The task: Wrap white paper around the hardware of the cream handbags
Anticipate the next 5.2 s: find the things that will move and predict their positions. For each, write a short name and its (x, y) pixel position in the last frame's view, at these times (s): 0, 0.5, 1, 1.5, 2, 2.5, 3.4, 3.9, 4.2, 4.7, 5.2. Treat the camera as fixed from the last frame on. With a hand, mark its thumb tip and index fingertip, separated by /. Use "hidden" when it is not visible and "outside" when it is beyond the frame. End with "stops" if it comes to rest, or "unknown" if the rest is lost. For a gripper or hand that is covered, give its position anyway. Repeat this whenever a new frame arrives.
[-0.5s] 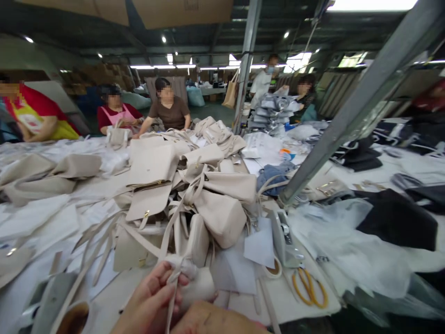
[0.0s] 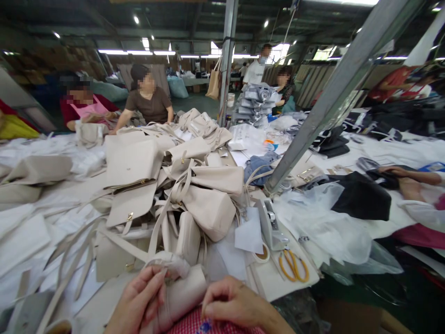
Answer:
cream handbag: (177, 295) (174, 292) (169, 301) (175, 298) outside outside outside outside outside outside outside
white wrapping paper sheet: (226, 260) (219, 263) (222, 265) (221, 265) outside outside outside outside outside outside outside
left hand: (167, 273)/(164, 285) (159, 306)/(167, 305) (164, 311)/(167, 315) (161, 316)/(164, 324) (160, 295)/(150, 304) (148, 294)/(139, 308) outside outside outside outside outside
right hand: (208, 310)/(205, 318) (226, 253)/(218, 251) (226, 251)/(218, 248) (226, 252)/(225, 253) (195, 309)/(193, 313) (172, 304)/(176, 292) (149, 333)/(167, 296) outside/(175, 280) (152, 321)/(165, 294) (149, 329)/(162, 307) (151, 326)/(165, 315)

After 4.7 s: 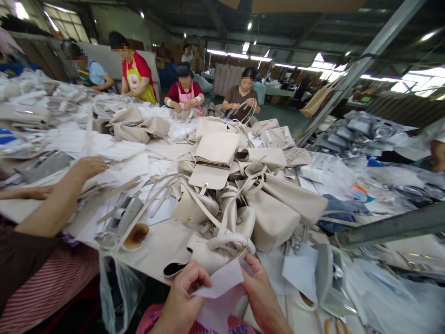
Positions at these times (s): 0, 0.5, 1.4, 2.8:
white wrapping paper sheet: (221, 290) (233, 294) (248, 300) (236, 278)
left hand: (208, 296)/(207, 293) (223, 298)/(229, 311) (253, 275)/(250, 277) (243, 259)/(238, 256)
right hand: (229, 265)/(230, 259) (231, 264)/(235, 266) (240, 259)/(245, 265) unknown

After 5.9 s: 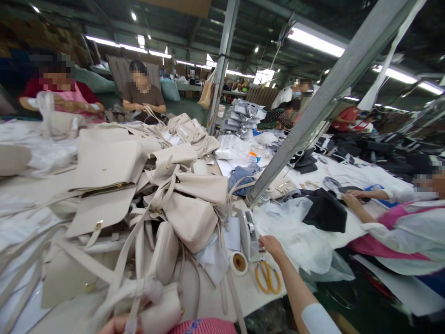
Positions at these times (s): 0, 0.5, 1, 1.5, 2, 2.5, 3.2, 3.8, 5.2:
cream handbag: hidden hidden (152, 318) (132, 327) (132, 326) (130, 325) (130, 324) (129, 323) hidden
white wrapping paper sheet: hidden hidden outside outside (127, 331) outside outside outside hidden

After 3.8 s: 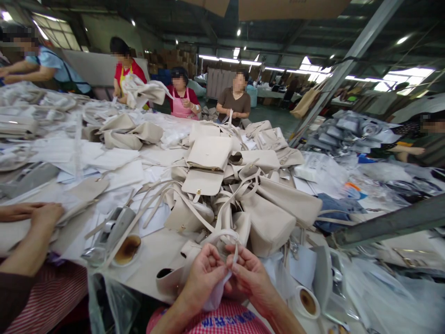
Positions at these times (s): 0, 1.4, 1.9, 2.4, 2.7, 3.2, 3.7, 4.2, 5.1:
cream handbag: (195, 267) hidden (168, 164) (183, 117) stops
white wrapping paper sheet: (218, 289) hidden (147, 119) hidden hidden hidden hidden hidden hidden
cream handbag: (236, 225) (236, 225) (236, 225) (236, 225) (238, 239) (235, 258) (241, 269) (208, 252) (250, 276)

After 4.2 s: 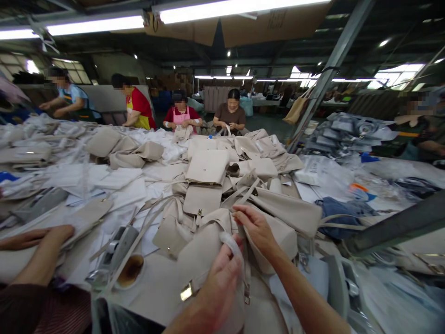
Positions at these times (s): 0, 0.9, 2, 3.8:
cream handbag: (207, 267) (270, 293) hidden (228, 262)
left hand: (242, 261)/(244, 235) (249, 246)/(252, 238) unknown
right hand: (238, 216)/(230, 213) (252, 245)/(244, 247) (327, 284)/(315, 279) unknown

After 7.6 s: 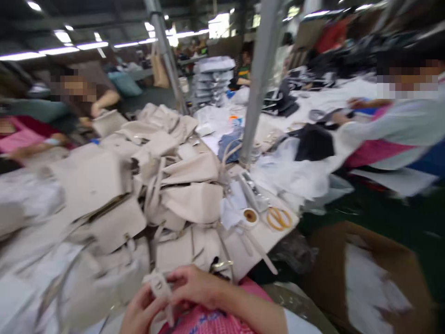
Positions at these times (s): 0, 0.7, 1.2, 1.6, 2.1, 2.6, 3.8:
cream handbag: (191, 255) (178, 263) (178, 262) (177, 263) (176, 264) (177, 264) (172, 274)
right hand: (162, 318)/(152, 298) (163, 299)/(159, 289) (164, 295)/(164, 282) (158, 295)/(167, 284) (161, 295)/(170, 286) (164, 297)/(173, 289) outside

